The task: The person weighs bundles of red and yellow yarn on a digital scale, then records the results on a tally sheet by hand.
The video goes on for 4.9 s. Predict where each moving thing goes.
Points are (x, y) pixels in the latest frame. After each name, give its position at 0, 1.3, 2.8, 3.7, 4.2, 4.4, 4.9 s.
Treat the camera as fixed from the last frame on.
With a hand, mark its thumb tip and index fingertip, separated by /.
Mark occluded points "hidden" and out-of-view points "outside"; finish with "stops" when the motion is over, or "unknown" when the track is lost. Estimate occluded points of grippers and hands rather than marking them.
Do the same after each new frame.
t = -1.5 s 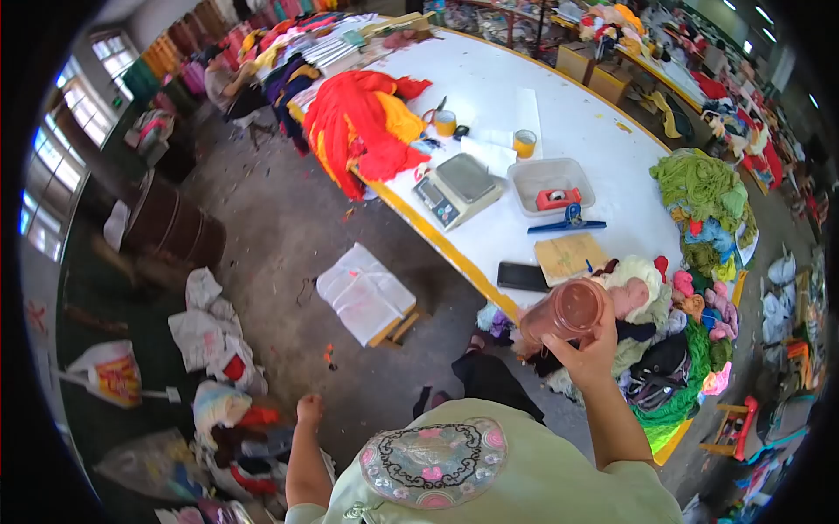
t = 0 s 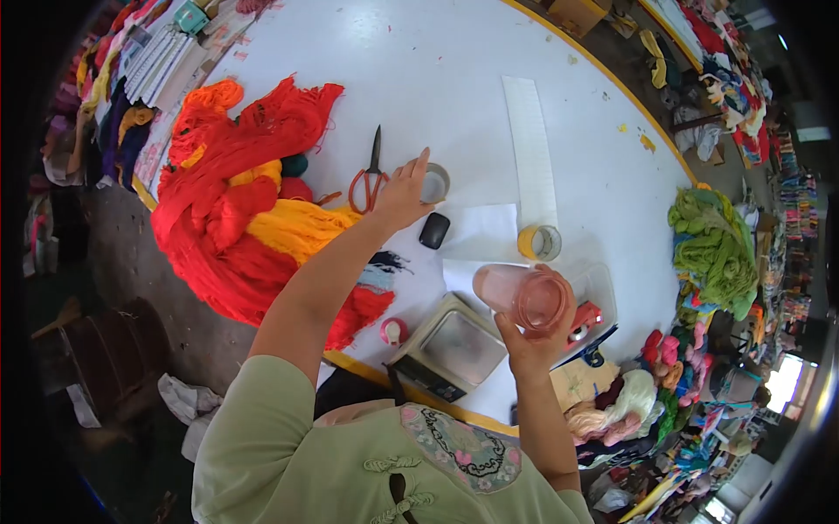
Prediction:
pink translucent bottle: (524, 296) (473, 160) stops
pink bottle lid: (393, 331) (393, 331) (393, 331) (393, 331) (401, 333) (405, 334) (407, 222)
yellow tape roll: (431, 185) (461, 172) stops
left hand: (431, 207)/(425, 149) (355, 316)/(356, 288) (358, 349)/(364, 344) (354, 350)/(359, 342) (402, 345)/(413, 337) (403, 341)/(411, 328) (406, 227)/(405, 203)
right hand: (497, 316)/(556, 274) (459, 175)/(502, 144) (483, 409)/(496, 402) stops

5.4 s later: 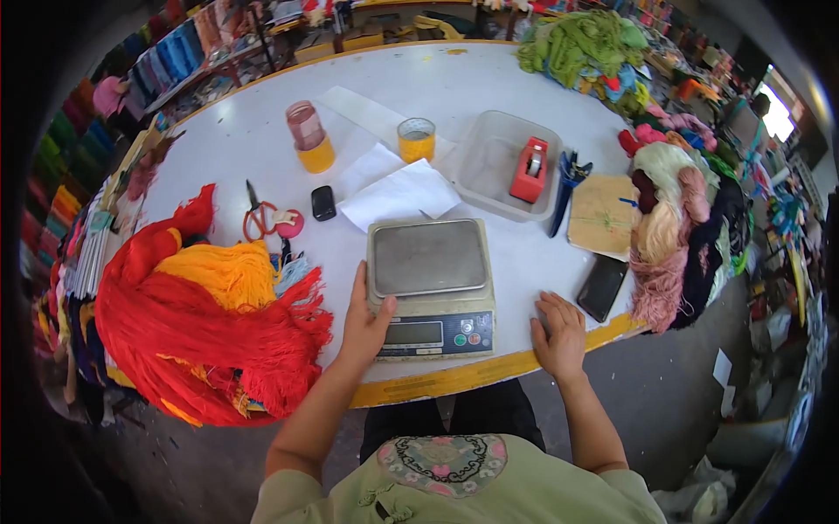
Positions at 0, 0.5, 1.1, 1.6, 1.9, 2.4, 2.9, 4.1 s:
digital scale: (430, 287) (442, 292) (454, 287) (458, 290) (457, 329) stops
clear plastic tub: (507, 165) (507, 165) (509, 158) (494, 194) (432, 279) (436, 262) stops
red tape dispenser: (530, 169) (530, 169) (530, 169) (524, 189) (477, 276) (462, 273) (673, 286) (643, 299)
black smartphone: (602, 287) (602, 287) (602, 287) (602, 287) (602, 287) (602, 287) (602, 287) (595, 271)
left hand: (395, 299)/(364, 263) (418, 332)/(375, 280) (425, 335)/(384, 282) (420, 334)/(375, 283) (378, 344)/(348, 290) (313, 278)/(336, 255) (355, 344)/(336, 313) (349, 373)/(335, 347)
right hand: (539, 323)/(543, 305) (556, 317)/(571, 295) (513, 215)/(520, 207) (526, 288)/(528, 281) (439, 391)/(426, 371) (471, 309)/(445, 260) (682, 274)/(691, 246) (587, 275)/(596, 251)

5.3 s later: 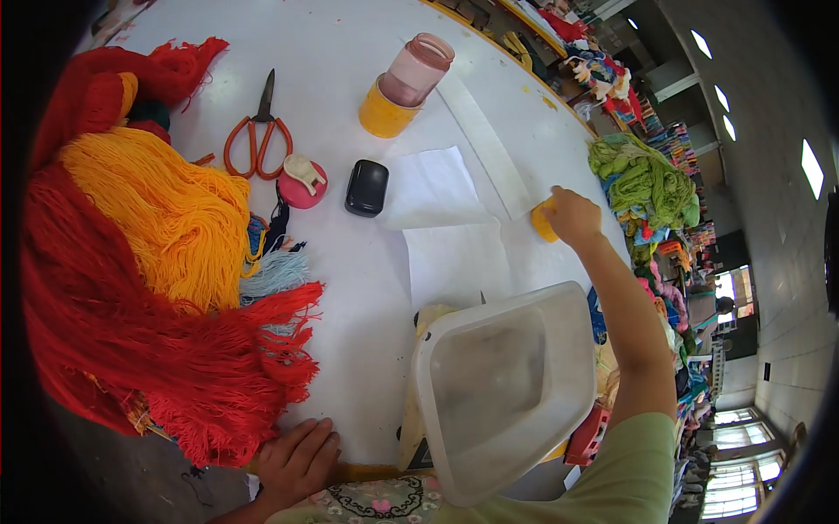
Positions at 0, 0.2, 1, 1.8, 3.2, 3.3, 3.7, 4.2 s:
yellow tape roll: (547, 220) (546, 225) (563, 231) stops
long white label strip: (482, 141) (482, 141) (509, 145) hidden (549, 441) (554, 449) (555, 444) (559, 440)
left hand: (330, 447)/(331, 438) (328, 446)/(330, 437) (332, 452)/(330, 442) outside (468, 471)/(487, 451) (488, 497)/(491, 466) (511, 513)/(525, 479) (506, 506)/(522, 478)
right hand: (542, 213)/(553, 201) (541, 216)/(554, 206) (568, 182)/(569, 179) unknown

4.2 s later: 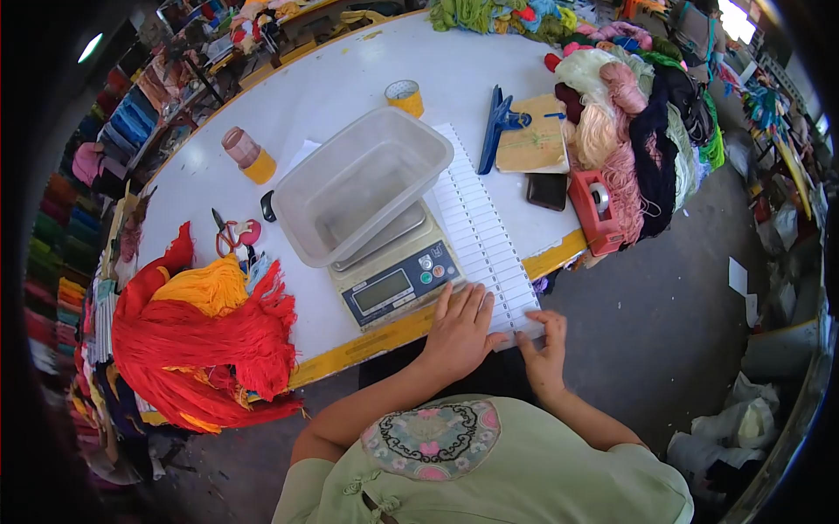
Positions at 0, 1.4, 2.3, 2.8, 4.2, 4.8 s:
red tape dispenser: (595, 210) (593, 203) (404, 122) (415, 130) stops
long white label strip: (482, 233) (461, 219) (443, 217) (457, 205) (454, 214) (467, 234)
left hand: (501, 335)/(488, 293) (498, 314)/(484, 272) (487, 302)/(483, 270) (482, 298)/(484, 280) (482, 300)/(482, 289) (328, 325)/(296, 304)
right hand: (523, 338)/(530, 317) (586, 209)/(616, 169) (410, 140)/(423, 110) (443, 112)/(457, 100) (424, 118)/(431, 100) (396, 252)/(398, 223)

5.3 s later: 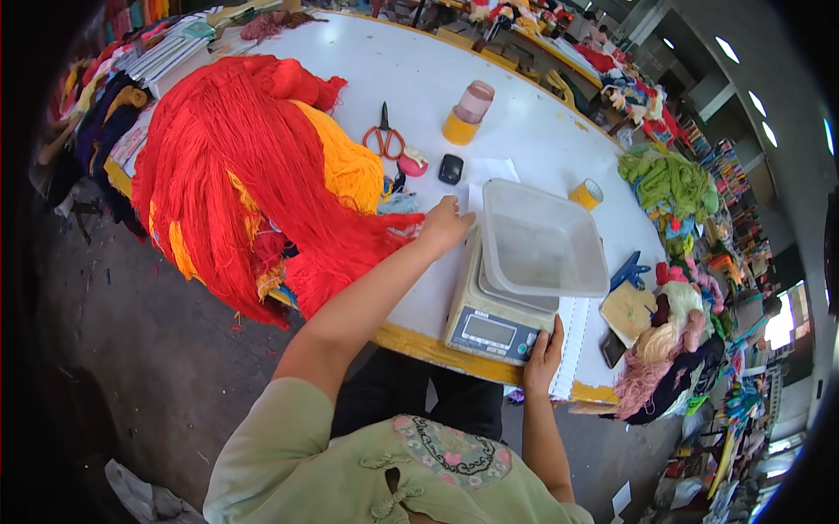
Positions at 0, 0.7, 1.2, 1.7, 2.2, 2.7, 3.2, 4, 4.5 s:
pink bottle lid: (413, 162) (413, 162) (435, 134) (460, 105) (485, 77) (490, 90) (483, 88) stops
digital scale: (502, 312) (502, 313) (500, 320) (500, 322) (500, 329) (499, 338) (500, 324) (504, 316) (502, 317)
printed tally sheet: (488, 179) (532, 179) (435, 134) (395, 283) (395, 283) (395, 283) (395, 283) (425, 248) (429, 255)
left hand: (471, 212)/(458, 201) (516, 158)/(511, 159) (460, 191)/(482, 157) (437, 168)/(429, 146) (490, 92)/(481, 68) (492, 102)/(493, 82) (418, 315)/(413, 282) (404, 318)/(407, 276) (399, 316)/(401, 280)

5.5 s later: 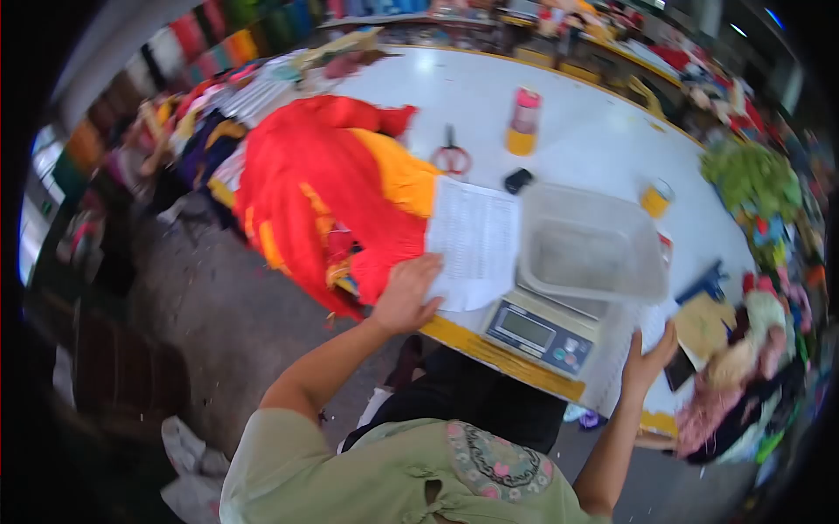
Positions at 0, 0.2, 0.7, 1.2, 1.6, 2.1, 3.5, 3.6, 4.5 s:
red tape dispenser: (665, 249) (660, 256) (676, 349) (689, 407) (689, 407) (689, 407) (689, 407) (687, 405) (669, 304)
long white label strip: (629, 347) (629, 347) (629, 347) (629, 347) (640, 336) (608, 454) (650, 350) (648, 346) (647, 355)
left hand: (437, 299)/(438, 266) (436, 297)/(442, 266) (433, 295)/(439, 265) (434, 296)/(440, 269) (435, 298)/(441, 270) (490, 369)/(509, 355) (580, 436)/(608, 399) (593, 433)/(613, 395) (594, 425)/(611, 398)
right hand: (639, 332)/(670, 322) (637, 298)/(661, 288) (665, 382)/(683, 379) (630, 422)/(645, 428) (612, 410)/(627, 421) outside (695, 380)/(731, 360) (683, 398)/(721, 381) (662, 307)/(690, 284)

